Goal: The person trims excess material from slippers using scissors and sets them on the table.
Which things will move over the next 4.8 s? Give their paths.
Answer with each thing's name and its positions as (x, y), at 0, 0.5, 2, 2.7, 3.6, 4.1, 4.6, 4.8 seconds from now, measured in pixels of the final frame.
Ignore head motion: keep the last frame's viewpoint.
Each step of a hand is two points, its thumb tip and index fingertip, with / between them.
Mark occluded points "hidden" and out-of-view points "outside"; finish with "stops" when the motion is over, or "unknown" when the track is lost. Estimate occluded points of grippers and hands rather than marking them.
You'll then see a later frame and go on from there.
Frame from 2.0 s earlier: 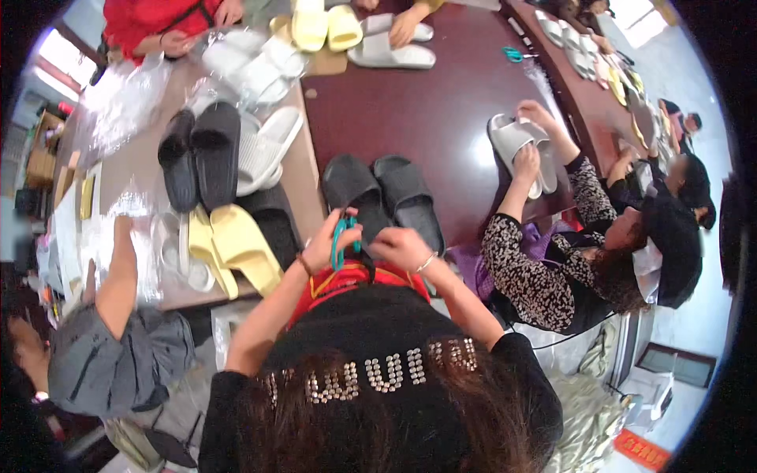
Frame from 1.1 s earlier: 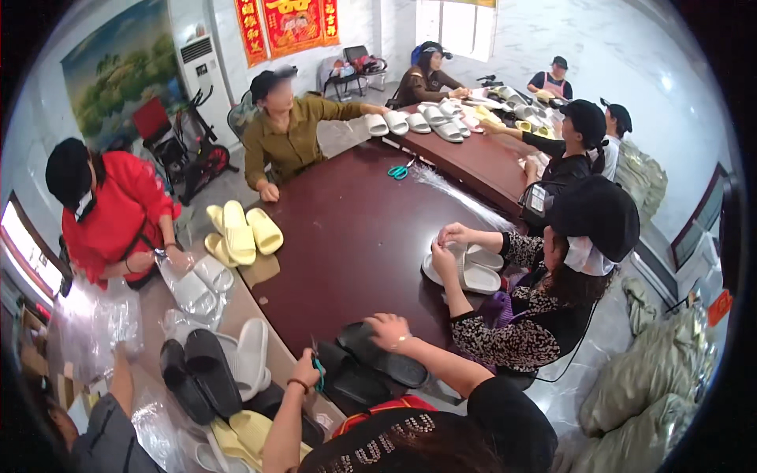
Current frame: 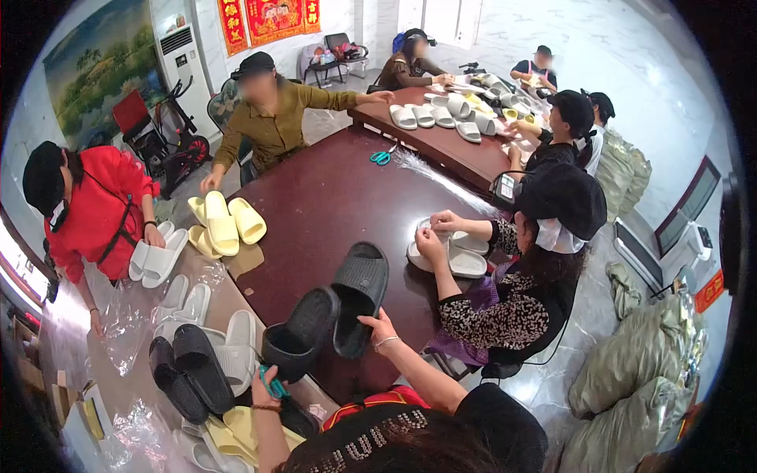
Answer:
teal-handled scissors: (273, 383) (303, 399) (318, 375) (309, 417) (266, 450) (270, 385) (294, 373) (288, 375)
black slipper: (302, 333) (321, 345) (325, 331) (364, 252) (370, 291) stops
black slipper: (358, 296) (348, 278) (335, 284) (383, 235) (404, 257) stops
yellow slipper: (251, 428) (251, 428) (251, 428) (251, 428) (236, 408) (318, 313) (332, 297) (319, 315)
yellow slipper: (225, 442) (225, 442) (225, 442) (225, 442) (225, 442) (239, 349) (244, 376) (256, 379)
left hand: (276, 367)/(273, 362) (303, 382)/(303, 381) (316, 362)/(321, 355) (305, 403)/(302, 400) (274, 443)/(257, 443) (281, 380)/(260, 372) (311, 363)/(280, 345) (298, 362)/(277, 352)
right hand: (361, 319)/(364, 304) (356, 313)/(356, 290) (337, 335)/(351, 310) (372, 257)/(392, 248) (278, 377)/(279, 357) (356, 287)/(330, 289) (360, 276)/(328, 274) (345, 295)/(323, 296)

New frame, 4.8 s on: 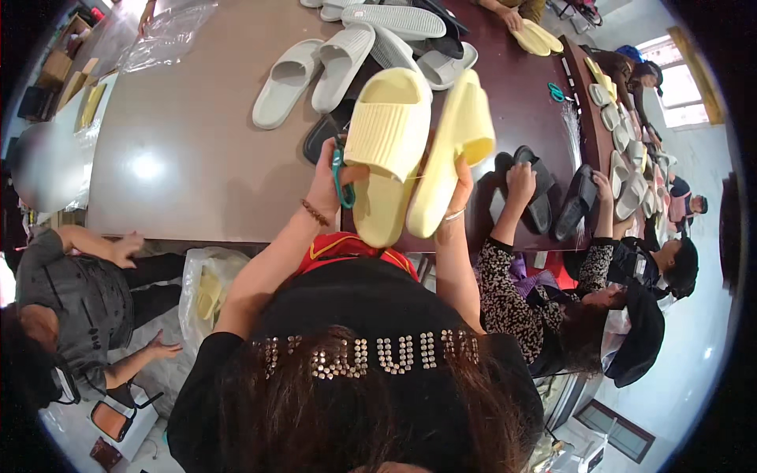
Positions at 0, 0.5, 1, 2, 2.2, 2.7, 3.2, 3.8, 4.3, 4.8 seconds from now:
teal-handled scissors: (339, 169) (309, 163) (343, 165) (327, 174) (320, 138) (340, 142) (341, 139) (347, 133) (356, 125) (357, 117)
yellow slipper: (454, 151) (411, 175) (415, 181) (462, 161) (452, 160) (398, 170) (399, 168) (409, 167) (409, 167) (415, 163)
yellow slipper: (387, 151) (335, 158) (371, 170) (398, 157) (389, 164) (361, 189) (367, 182) (370, 169) (377, 167) (380, 167)
left hand: (364, 167)/(350, 140) (321, 164)/(307, 151) (349, 169)/(337, 151) (343, 177)/(336, 151) (341, 143)/(330, 117) (345, 154)/(339, 132) (347, 148)/(341, 128) (353, 144)/(347, 123) (359, 129)/(355, 112) (361, 120)/(357, 105)
right hand: (463, 157)/(443, 136) (422, 181)/(439, 176) (401, 168)/(414, 170) (418, 166)/(442, 147) (415, 168)/(435, 148) (385, 196)/(398, 182) (388, 211)/(391, 198) (367, 192)/(372, 185) (380, 200)/(386, 194) (432, 187)/(435, 187)

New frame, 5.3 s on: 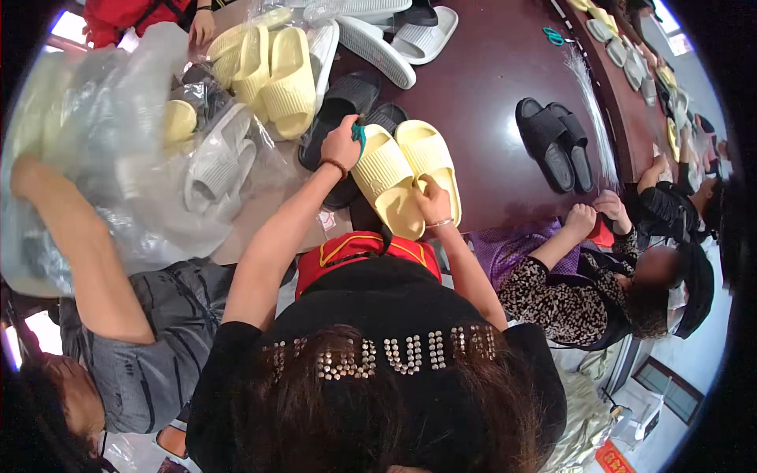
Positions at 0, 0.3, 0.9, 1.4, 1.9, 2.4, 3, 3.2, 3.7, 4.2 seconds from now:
teal-handled scissors: (358, 131) (363, 133) (377, 120) (339, 108) (368, 123) (323, 187) (359, 218) (405, 258) (402, 228) (349, 225)
yellow slipper: (431, 166) (434, 170) (456, 145) (449, 158) (474, 138) (466, 139) (460, 161) (459, 165) (448, 182) (479, 161)
yellow slipper: (387, 179) (391, 183) (407, 186) (383, 176) (406, 192) (403, 183) (410, 195) (404, 199) (371, 199) (439, 197)
left hand: (360, 131)/(356, 116) (362, 137)/(362, 121) (379, 128)/(376, 103) (365, 120)/(342, 84) (389, 131)/(366, 96) (351, 184)/(336, 148) (373, 218)/(378, 191) (418, 259)/(426, 230) (410, 215)/(422, 202) (362, 220)/(365, 199)
right hand: (419, 186)/(424, 179) (426, 192)/(433, 178) (430, 176)/(434, 176) (413, 186)/(430, 172) (446, 167)/(457, 166) (437, 162)/(449, 164) (439, 175)/(445, 170) (441, 181)/(449, 178) (426, 198)/(435, 188) (471, 177)/(471, 175)

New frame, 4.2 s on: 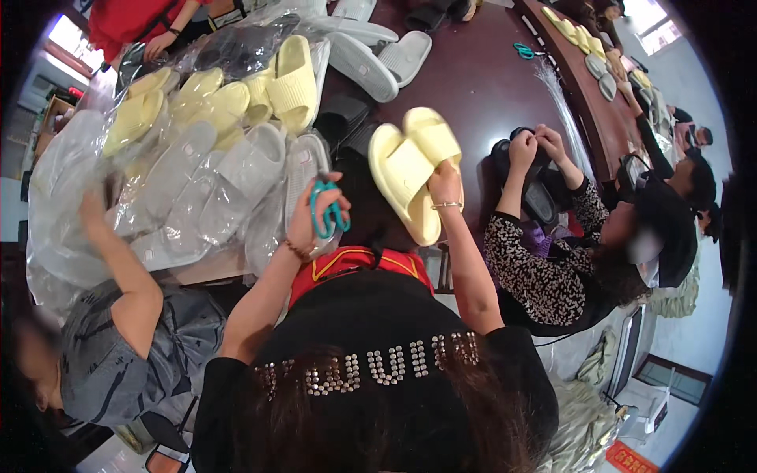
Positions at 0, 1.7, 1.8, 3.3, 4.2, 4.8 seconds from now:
teal-handled scissors: (325, 199) (220, 248) (221, 245) (254, 200) (315, 227) (285, 170)
yellow slipper: (435, 148) (491, 91) (491, 91) hidden hidden hidden
yellow slipper: (403, 180) (465, 80) (465, 80) hidden hidden hidden
bagged pair of gray slippers: (287, 201) (286, 208) (282, 204) (246, 158) (261, 167) (261, 167)
bagged pair of gray slippers: (240, 183) (246, 187) (245, 184) (226, 148) stops
left hand: (336, 192)/(339, 179) (226, 236)/(210, 237) (226, 232)/(211, 234) (264, 198)/(249, 185) (324, 231)/(328, 211) (305, 166)/(304, 151)
right hand: (433, 171)/(434, 170) (303, 192)/(306, 192) (296, 185)/(298, 184) (358, 149)/(362, 136) (365, 184)/(368, 187) (370, 227)/(374, 229)

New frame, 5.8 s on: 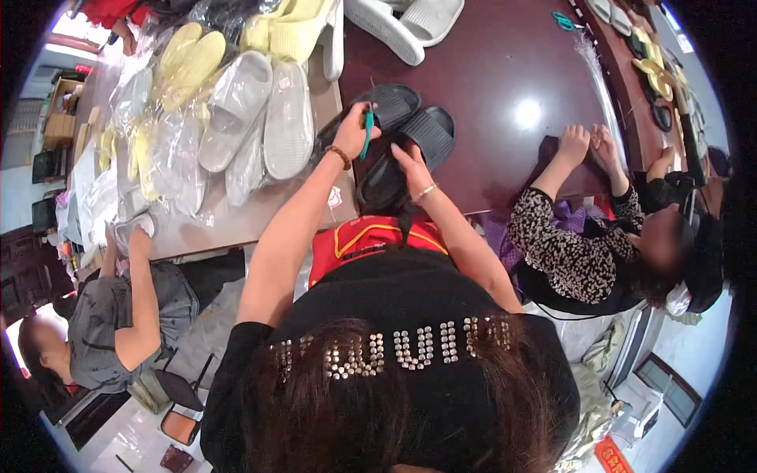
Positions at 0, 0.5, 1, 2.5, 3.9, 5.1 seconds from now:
teal-handled scissors: (368, 122) (398, 149) (322, 125) (275, 144) (290, 194) (255, 107)
black slipper: (408, 156) (452, 76) (445, 72) (481, 83) (563, 94) (563, 94)
black slipper: (373, 118) (370, 74) (379, 96) (463, 102) (533, 100) (533, 100)
yellow slipper: (298, 26) (298, 26) (298, 26) (298, 26) (301, 24) (358, 104)
yellow slipper: (260, 32) (260, 32) (260, 32) (260, 32) (259, 23) (311, 88)
clear plastic slipper bag: (282, 28) (282, 28) (282, 28) (282, 28) (277, 23) (329, 89)
left hand: (376, 132)/(369, 108) (409, 153)/(408, 109) (346, 128)/(338, 95) (285, 138)/(279, 127) (297, 188)/(290, 181) (266, 95)/(255, 90)
right hand: (394, 150)/(399, 142) (409, 124)/(419, 103) (428, 108)/(439, 95) (492, 89)/(490, 84) (313, 25)/(329, 26) (390, 89)/(371, 96)

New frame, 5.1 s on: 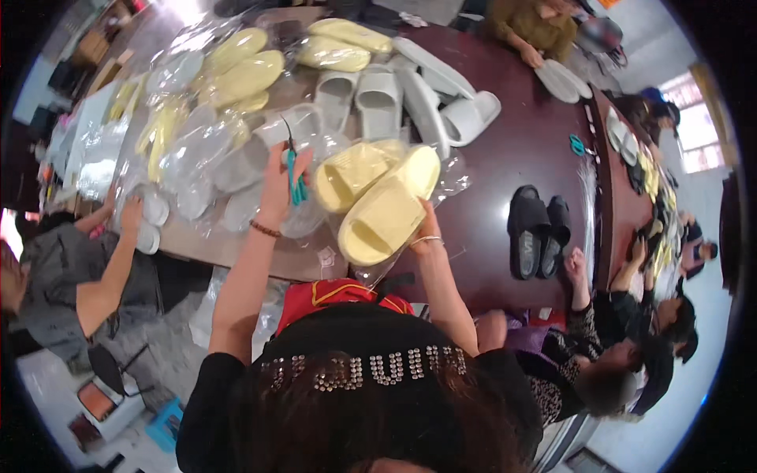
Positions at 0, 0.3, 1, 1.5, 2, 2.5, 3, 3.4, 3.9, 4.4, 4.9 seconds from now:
teal-handled scissors: (293, 166) (338, 148) outside (82, 75) (107, 143) (336, 155) (398, 202) (392, 202) (400, 208) (386, 225) (386, 230)
yellow slipper: (390, 206) (400, 220) (402, 174) (366, 182) (368, 174) (405, 214) (415, 221) (407, 222) (420, 224) stops
yellow slipper: (355, 174) (390, 171) (442, 134) (442, 134) (397, 136) (454, 225) (459, 226) (467, 228) (466, 236) stops
clear plastic slipper bag: (378, 196) (438, 213) (356, 84) (155, 131) (154, 134) hidden hidden hidden hidden hidden hidden
left hand: (310, 160)/(299, 146) (355, 149)/(350, 127) outside (89, 69)/(80, 71) (106, 146)/(102, 146) (348, 159)/(343, 135) (405, 213)/(393, 192) (391, 209)/(389, 193) (396, 211)/(395, 196) (395, 229)/(383, 211) (397, 235)/(382, 217)
right hand: (420, 195)/(399, 191) (437, 222)/(407, 205) (428, 234)/(420, 224) (398, 187)/(407, 162) (390, 161)/(394, 151) (437, 219)/(444, 216) (431, 220)/(450, 213) (428, 233)/(448, 222) (433, 239)/(444, 234) (443, 187)/(441, 181) (477, 207)/(476, 206)

